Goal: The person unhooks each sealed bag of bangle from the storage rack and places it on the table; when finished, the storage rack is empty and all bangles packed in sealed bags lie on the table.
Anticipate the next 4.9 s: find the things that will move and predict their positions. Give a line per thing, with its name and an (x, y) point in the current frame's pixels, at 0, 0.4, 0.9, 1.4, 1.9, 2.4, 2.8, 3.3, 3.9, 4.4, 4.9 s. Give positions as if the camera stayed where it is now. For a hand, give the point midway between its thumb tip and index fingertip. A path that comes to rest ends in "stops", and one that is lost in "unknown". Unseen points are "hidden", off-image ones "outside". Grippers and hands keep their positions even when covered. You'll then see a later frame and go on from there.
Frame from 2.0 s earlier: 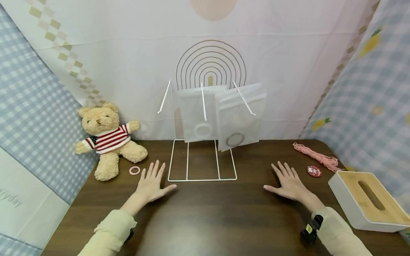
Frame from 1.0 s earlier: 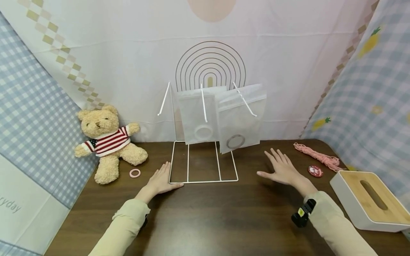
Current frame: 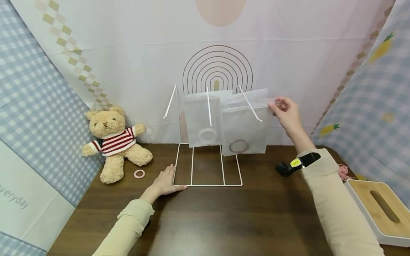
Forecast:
white sealed bag with brownish bangle: (245, 128) (248, 131) (253, 141) (259, 148) (275, 160) (289, 164) (281, 172) (275, 172) (279, 174) stops
right hand: (270, 102) (271, 108) (276, 115) (283, 122) (302, 131) (307, 135) (295, 142) (289, 145) (281, 130) (268, 94) (268, 98)

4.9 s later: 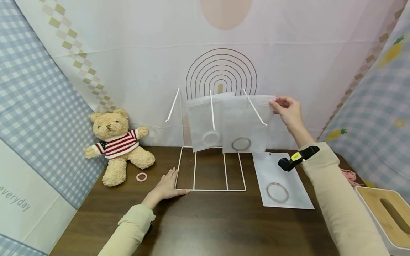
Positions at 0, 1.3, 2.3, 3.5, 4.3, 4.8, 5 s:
white sealed bag with gray-brown bangle: (247, 124) (255, 138) (276, 161) (294, 229) (293, 240) stops
right hand: (272, 102) (279, 109) (306, 135) (308, 194) (306, 211) (288, 172) (276, 141)

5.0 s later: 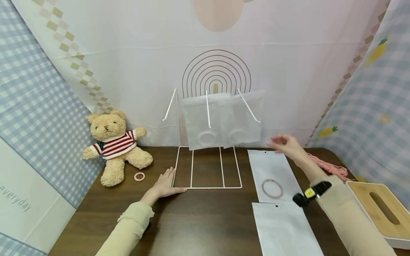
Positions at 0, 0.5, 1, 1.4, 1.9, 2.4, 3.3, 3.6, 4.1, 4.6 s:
white sealed bag with white bangle: (242, 119) (241, 119) (242, 125) (246, 141) (255, 152) (243, 178) (228, 221) (230, 228) stops
right hand: (270, 140) (260, 94) (265, 104) (271, 112) (283, 127) (272, 150) (246, 186) (246, 195) (245, 196) (238, 172)

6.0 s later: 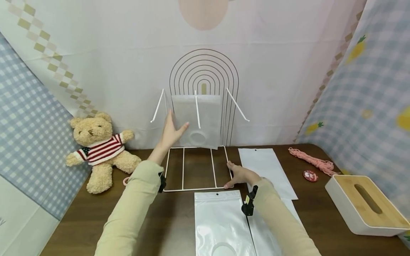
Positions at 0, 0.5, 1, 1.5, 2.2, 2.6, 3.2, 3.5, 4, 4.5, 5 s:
white sealed bag with pale bangle: (197, 122) (197, 123) (197, 125) (202, 149) (202, 160) (193, 181) (158, 218) (166, 230) stops
left hand: (181, 117) (178, 107) (181, 115) (178, 128) (175, 141) (165, 160) (141, 186) (151, 202) (150, 204) unknown

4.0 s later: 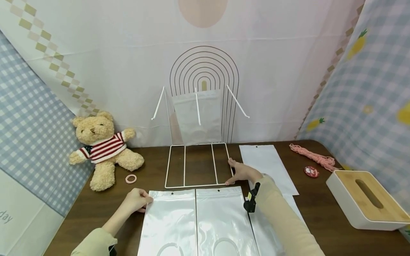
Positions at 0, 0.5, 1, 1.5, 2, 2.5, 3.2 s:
white sealed bag with translucent bangle: (199, 117) (199, 117) (199, 117) (198, 123) (204, 144) (204, 154) (193, 161)

